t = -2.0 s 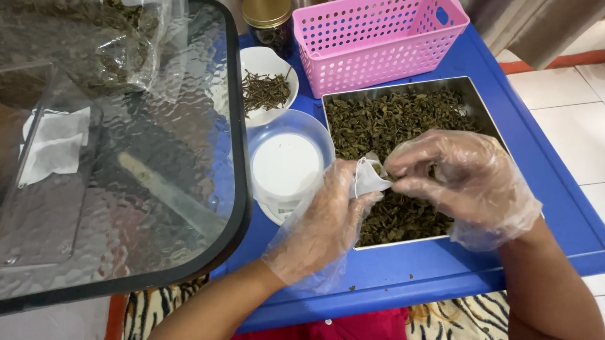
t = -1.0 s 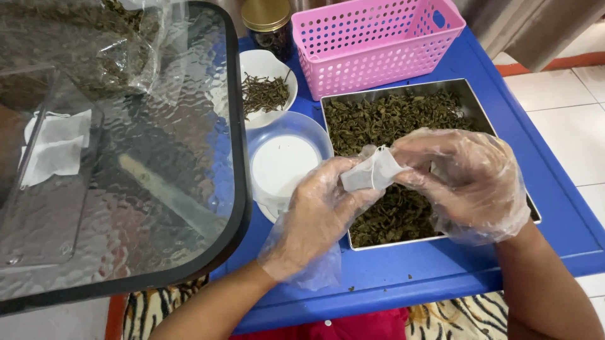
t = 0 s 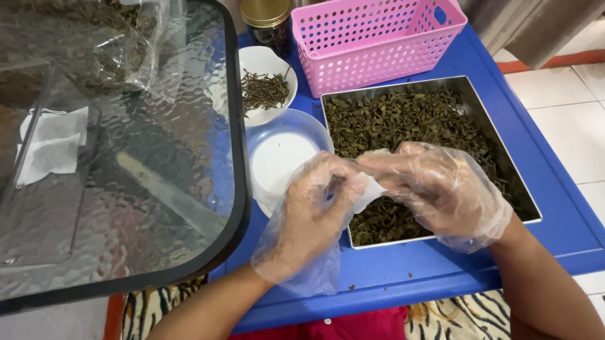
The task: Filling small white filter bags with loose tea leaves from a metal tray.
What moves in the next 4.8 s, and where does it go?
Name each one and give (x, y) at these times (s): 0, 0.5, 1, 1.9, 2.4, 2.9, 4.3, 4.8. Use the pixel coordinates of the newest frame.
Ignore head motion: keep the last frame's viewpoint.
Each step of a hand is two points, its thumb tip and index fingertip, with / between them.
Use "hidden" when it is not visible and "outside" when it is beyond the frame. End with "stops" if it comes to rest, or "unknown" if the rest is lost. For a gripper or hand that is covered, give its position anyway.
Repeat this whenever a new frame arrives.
white filter bag: (368, 190) (375, 178) (374, 177) (369, 183) (369, 117) (235, 170) (255, 162) (255, 162)
left hand: (359, 179)/(356, 190) (378, 196)/(368, 161) (375, 192)/(367, 170) (377, 197)/(375, 174) (367, 213)/(380, 197) (371, 233)/(379, 229) (177, 163)/(185, 129) (185, 170)/(191, 130)
right hand: (403, 176)/(376, 176) (389, 183)/(391, 148) (399, 178)/(398, 136) (387, 183)/(386, 174) (430, 137)/(411, 106) (277, 142)/(270, 137) (446, 83)/(445, 73) (448, 95)/(435, 83)

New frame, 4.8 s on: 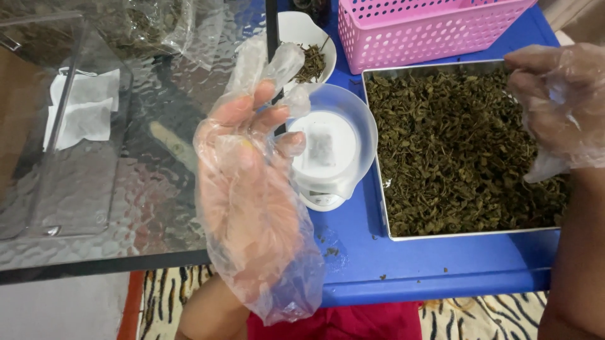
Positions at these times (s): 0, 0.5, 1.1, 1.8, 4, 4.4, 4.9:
white filter bag: (320, 146) (318, 146) (323, 138) (402, 177) (75, 87) stops
left hand: (250, 150)/(248, 103) (233, 150)/(239, 101) (315, 151)/(324, 118) (411, 178)/(400, 149) (356, 151)/(361, 102) (339, 129)/(342, 100) (345, 140)/(341, 109)
right hand: (522, 78)/(508, 63) (321, 152)/(327, 137) (354, 139)/(355, 133) (417, 150)/(411, 153) outside (375, 39)/(396, 24) outside

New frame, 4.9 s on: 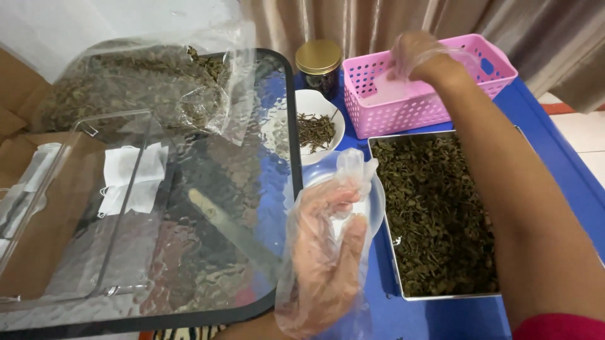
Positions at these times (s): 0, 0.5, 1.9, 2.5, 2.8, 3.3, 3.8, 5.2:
white filter bag: (389, 87) (431, 125) (433, 203) (415, 208) (406, 214) (413, 209) (416, 214) (417, 235)
left hand: (357, 223)/(353, 194) (380, 222)/(368, 179) (420, 239)/(418, 228) (406, 237)/(407, 229) (415, 242)/(417, 241) (403, 237)/(404, 236) (423, 244)/(396, 199) (428, 251)/(412, 217)
right hand: (388, 80)/(389, 75) (449, 99)/(449, 105) (425, 237)/(424, 230) (420, 236)/(420, 221) (425, 237)/(412, 221) (434, 238)/(417, 229) (438, 238)/(430, 226) (482, 218)/(468, 209)

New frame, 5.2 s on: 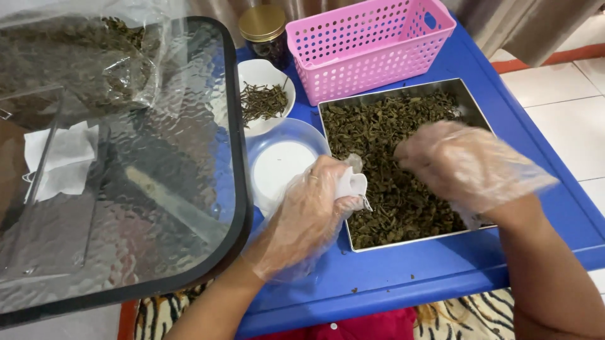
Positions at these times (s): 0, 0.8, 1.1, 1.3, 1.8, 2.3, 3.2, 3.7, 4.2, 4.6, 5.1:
white filter bag: (351, 185) (342, 179) (342, 178) (342, 176) (355, 186) (349, 179) (361, 186) (357, 187) (350, 183) (361, 183) (363, 193)
left hand: (356, 197)/(349, 170) (348, 189)/(340, 169) (349, 191)/(341, 168) (347, 187)/(337, 165) (365, 194)/(349, 174) (356, 185)/(344, 162) (364, 191)/(358, 173) (366, 195)/(357, 175) (357, 190)/(353, 169) (362, 192)/(358, 167) (349, 183)/(351, 183)
right hand: (414, 164)/(402, 157) (377, 198)/(361, 181) (379, 199)/(365, 175) (376, 178)/(372, 175) (381, 175)/(379, 176) (374, 168)/(371, 162) (372, 185)/(374, 178) (367, 185)/(363, 184) (374, 198)/(369, 175) (396, 169)/(400, 156) (377, 190)/(368, 176)

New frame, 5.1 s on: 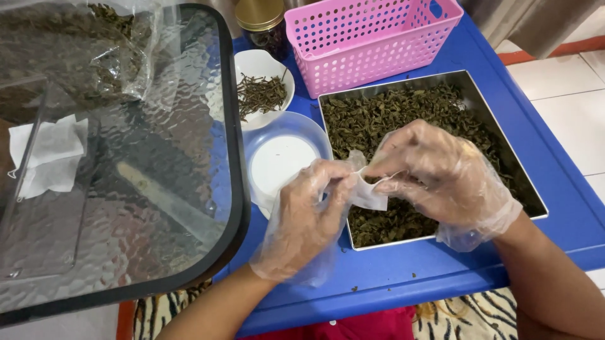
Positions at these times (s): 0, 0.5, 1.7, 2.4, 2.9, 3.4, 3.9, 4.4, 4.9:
white filter bag: (367, 191) (363, 190) (364, 186) (368, 188) (363, 186) (364, 187) (361, 189) (353, 183) (358, 187)
left hand: (352, 180)/(354, 180) (355, 182)/(360, 171) (368, 202)/(353, 164) (371, 200)/(359, 168) (366, 194)/(356, 163) (368, 194)/(357, 166) (365, 194)/(357, 164) (359, 194)/(348, 154) (363, 192)/(355, 163)
right hand: (381, 187)/(372, 173) (375, 190)/(368, 176) (391, 199)/(388, 191) (397, 184)/(393, 162) (387, 187)/(384, 176) (388, 188)/(383, 176) (375, 196)/(378, 175) (376, 192)/(369, 162) (386, 187)/(374, 179)

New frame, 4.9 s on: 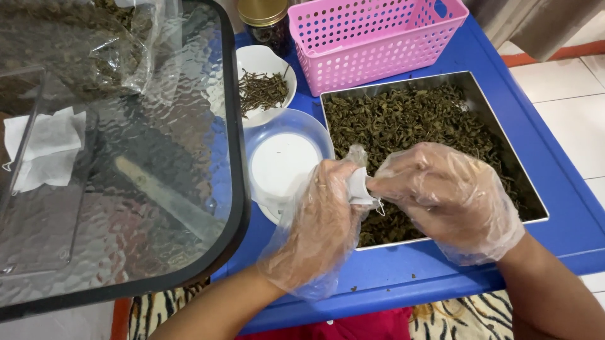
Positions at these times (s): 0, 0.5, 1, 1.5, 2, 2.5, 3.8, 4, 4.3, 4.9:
white filter bag: (360, 187) (351, 184) (367, 192) (362, 197) (363, 204) (372, 193) (368, 198) (361, 192) (353, 178) (355, 177)
left hand: (365, 191)/(357, 163) (359, 192)/(353, 165) (354, 177)/(358, 185) (355, 185)/(361, 188) (356, 189)/(359, 198) (358, 190)/(364, 185) (361, 195)/(366, 185) (351, 186)/(362, 186) (375, 200)/(350, 149) (357, 191)/(359, 167)
right hand: (389, 188)/(377, 179) (377, 200)/(368, 184) (386, 183)/(388, 165) (405, 189)/(375, 185) (402, 201)/(383, 206) (382, 206)/(369, 203) (404, 197)/(377, 202) (381, 200)/(374, 193) (371, 192)/(370, 179) (428, 192)/(399, 164)

